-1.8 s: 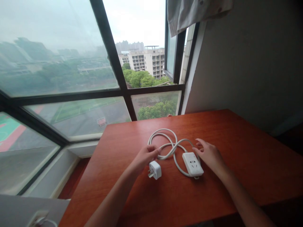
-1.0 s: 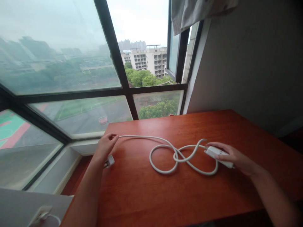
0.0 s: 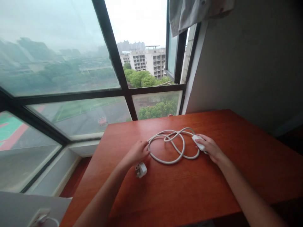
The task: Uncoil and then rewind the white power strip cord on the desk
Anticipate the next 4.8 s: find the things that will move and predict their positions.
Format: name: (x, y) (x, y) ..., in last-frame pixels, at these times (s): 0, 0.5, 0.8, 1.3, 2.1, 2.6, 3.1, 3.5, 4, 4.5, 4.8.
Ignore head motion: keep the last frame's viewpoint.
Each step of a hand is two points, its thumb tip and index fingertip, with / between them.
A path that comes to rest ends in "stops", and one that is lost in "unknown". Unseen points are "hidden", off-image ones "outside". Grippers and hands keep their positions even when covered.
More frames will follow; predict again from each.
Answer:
white power strip with cord: (174, 146) (177, 149) (174, 147) (155, 152) (157, 152) (161, 148) (163, 146) (173, 138) (166, 141) (161, 142) (162, 142)
left hand: (150, 151)/(151, 147) (159, 149)/(159, 143) (160, 149)/(159, 142) (158, 141)/(161, 144) (164, 154)/(166, 148) (154, 147)/(156, 146) (149, 155)/(151, 150) (121, 147)/(124, 149) (145, 143)/(143, 144) (143, 140)/(141, 133) (143, 134)/(146, 131)
right hand: (195, 140)/(195, 135) (194, 138)/(192, 137) (190, 139)/(184, 137) (165, 144)/(161, 146) (167, 149)/(165, 142) (176, 145)/(173, 136) (177, 143)/(180, 141) (188, 140)/(188, 141) (181, 142)/(182, 141) (179, 143)/(179, 141) (178, 142)/(178, 141)

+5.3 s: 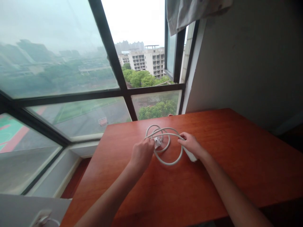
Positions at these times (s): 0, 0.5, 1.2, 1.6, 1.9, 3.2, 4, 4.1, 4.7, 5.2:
white power strip with cord: (165, 144) (158, 145) (154, 142) (157, 140) (157, 143) (156, 132) (157, 134) (158, 134) (160, 138) (162, 140)
left hand: (150, 145)/(152, 146) (148, 140)/(148, 140) (146, 144)/(148, 143) (158, 137)/(158, 133) (157, 141)/(159, 139) (129, 143)/(131, 144) (146, 140)/(148, 142) (147, 141)/(148, 142) (147, 141)/(148, 130) (149, 146)/(153, 145)
right hand: (178, 140)/(177, 139) (167, 143)/(164, 140) (164, 140)/(165, 139) (163, 138)/(166, 139) (164, 139)/(166, 140) (187, 131)/(185, 131) (168, 140)/(164, 138) (165, 141)/(162, 140) (168, 135)/(165, 133) (170, 135)/(165, 128)

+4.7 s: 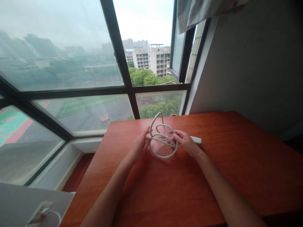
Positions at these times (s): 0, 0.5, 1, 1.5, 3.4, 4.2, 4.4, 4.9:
white power strip with cord: (164, 137) (166, 140) (164, 142) (162, 140) (176, 147) (170, 142) (168, 142) (166, 145)
left hand: (151, 139)/(152, 129) (152, 145)/(157, 144) (148, 146)/(152, 148) (143, 142)/(145, 145) (147, 139)/(149, 140) (151, 139)/(154, 138) (153, 139)/(157, 138) (156, 136)/(159, 135)
right hand: (173, 134)/(169, 133) (174, 135)/(170, 127) (179, 137)/(175, 135) (186, 137)/(186, 134) outside/(270, 104) (174, 138)/(174, 135) (169, 136)/(171, 136) (169, 148)/(168, 142)

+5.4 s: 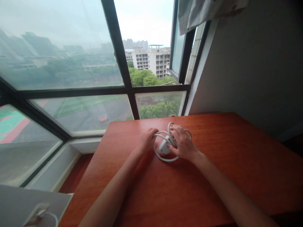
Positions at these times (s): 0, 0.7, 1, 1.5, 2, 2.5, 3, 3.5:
white power strip with cord: (166, 144) (167, 148) (159, 150) (153, 149) (153, 149) (153, 149) (155, 147) (153, 142)
left hand: (156, 135)/(159, 133) (160, 134)/(164, 135) (155, 134)/(161, 139) (146, 133)/(145, 130) (173, 164)/(175, 152) (158, 151)/(150, 139) (155, 154)/(151, 149) (147, 146)/(144, 138)
right hand: (170, 145)/(169, 133) (169, 144)/(172, 129) (158, 148)/(159, 132) (172, 134)/(170, 130) (178, 137)/(176, 134) (176, 138)/(173, 134) (167, 141)/(166, 131) (165, 144)/(164, 135)

